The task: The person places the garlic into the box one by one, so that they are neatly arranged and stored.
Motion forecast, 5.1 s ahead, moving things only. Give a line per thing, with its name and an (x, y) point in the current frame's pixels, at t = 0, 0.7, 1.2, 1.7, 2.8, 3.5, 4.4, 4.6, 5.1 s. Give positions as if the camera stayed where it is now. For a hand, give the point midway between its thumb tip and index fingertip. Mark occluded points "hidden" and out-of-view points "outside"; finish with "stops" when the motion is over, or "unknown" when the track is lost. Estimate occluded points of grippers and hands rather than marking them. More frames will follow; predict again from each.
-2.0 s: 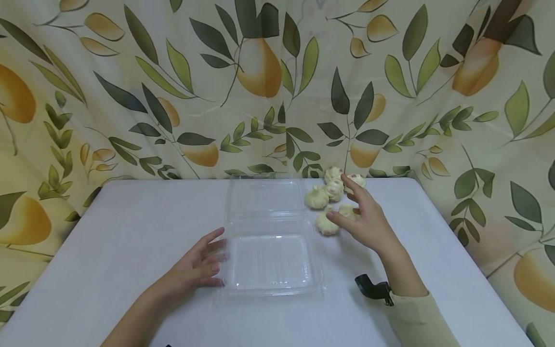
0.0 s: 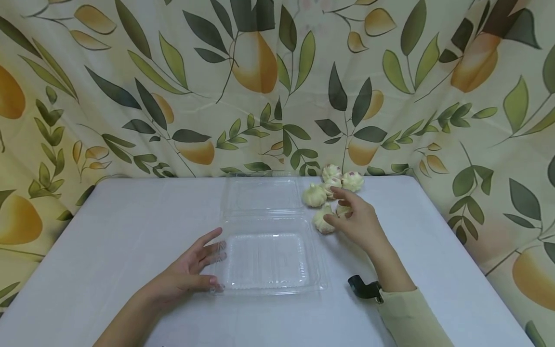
white garlic bulb: (324, 221) (324, 221) (326, 219) (328, 222) (329, 217) (310, 223) (283, 242) (277, 244) (259, 253)
right hand: (337, 202) (332, 208) (331, 209) (330, 220) (331, 216) (310, 223) (285, 242) (278, 245) (259, 254)

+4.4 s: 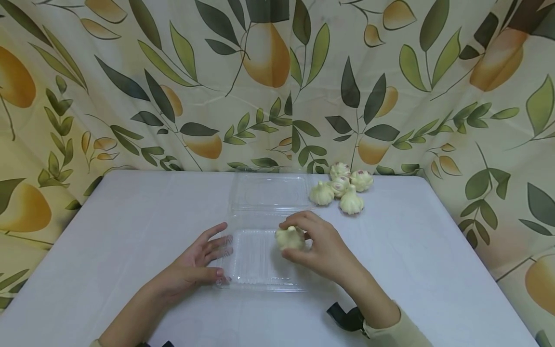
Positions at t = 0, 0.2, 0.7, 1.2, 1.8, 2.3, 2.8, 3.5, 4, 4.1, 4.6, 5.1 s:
white garlic bulb: (290, 240) (284, 242) (265, 251) (253, 256) (250, 264) (244, 267) stops
right hand: (291, 240) (285, 243) (266, 251) (254, 256) (252, 265) (250, 264) (255, 256) (299, 222) (325, 207) (329, 205) (343, 199) (352, 196)

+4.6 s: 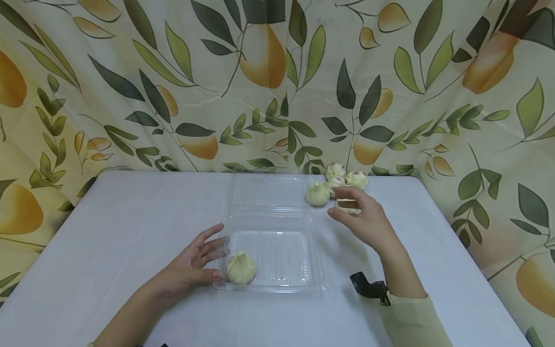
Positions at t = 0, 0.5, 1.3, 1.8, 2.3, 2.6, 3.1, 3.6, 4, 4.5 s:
white garlic bulb: (347, 202) (347, 202) (347, 202) (346, 202) (339, 210) (335, 213) (333, 218) (334, 217) (334, 215) (335, 213)
right hand: (339, 199) (348, 196) (361, 195) (361, 198) (353, 209) (345, 211) (341, 216) (341, 215) (341, 213) (340, 210)

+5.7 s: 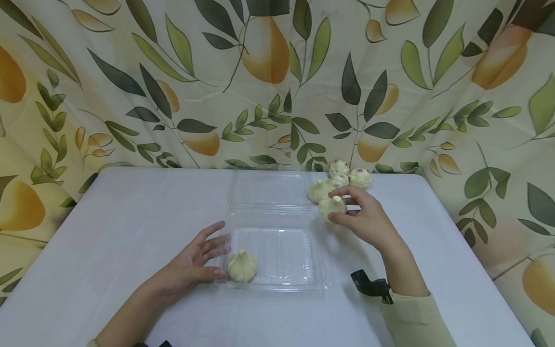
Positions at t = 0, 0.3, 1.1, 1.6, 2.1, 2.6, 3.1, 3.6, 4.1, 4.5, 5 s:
white garlic bulb: (332, 208) (328, 204) (309, 203) (298, 203) (282, 208) (272, 214) (260, 224) (252, 230) (246, 237) stops
right hand: (337, 205) (333, 202) (315, 203) (304, 203) (289, 208) (277, 214) (265, 225) (258, 231) (252, 239) (251, 241) (251, 236)

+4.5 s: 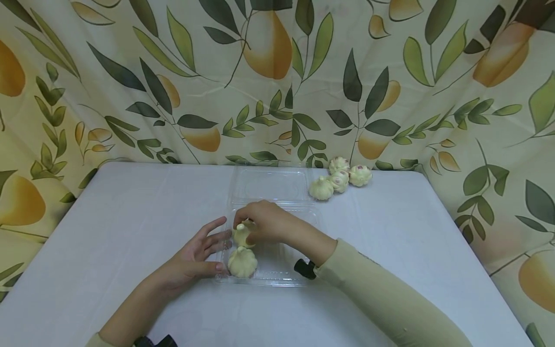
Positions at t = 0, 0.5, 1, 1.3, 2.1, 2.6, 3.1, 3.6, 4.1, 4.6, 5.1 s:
white garlic bulb: (321, 189) (321, 189) (321, 189) (321, 189) (321, 189) (321, 189) (321, 189) (321, 189) (321, 192) (323, 201) (324, 203)
right hand: (252, 236) (252, 232) (268, 211) (290, 201) (332, 184) (340, 181) (339, 182) (337, 183) (333, 192) (332, 199) (334, 200)

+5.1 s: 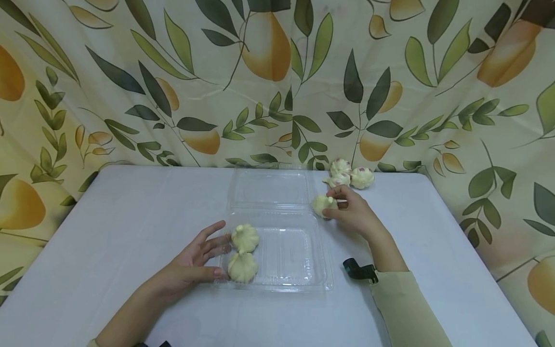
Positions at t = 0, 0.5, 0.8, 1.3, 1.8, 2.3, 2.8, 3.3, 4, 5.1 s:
white garlic bulb: (324, 206) (326, 206) (326, 205) (330, 202) (332, 199) (333, 197) (332, 195) (329, 194) (322, 196) (312, 202)
right hand: (335, 203) (336, 203) (337, 201) (339, 198) (341, 195) (342, 192) (342, 191) (338, 191) (332, 194) (322, 199)

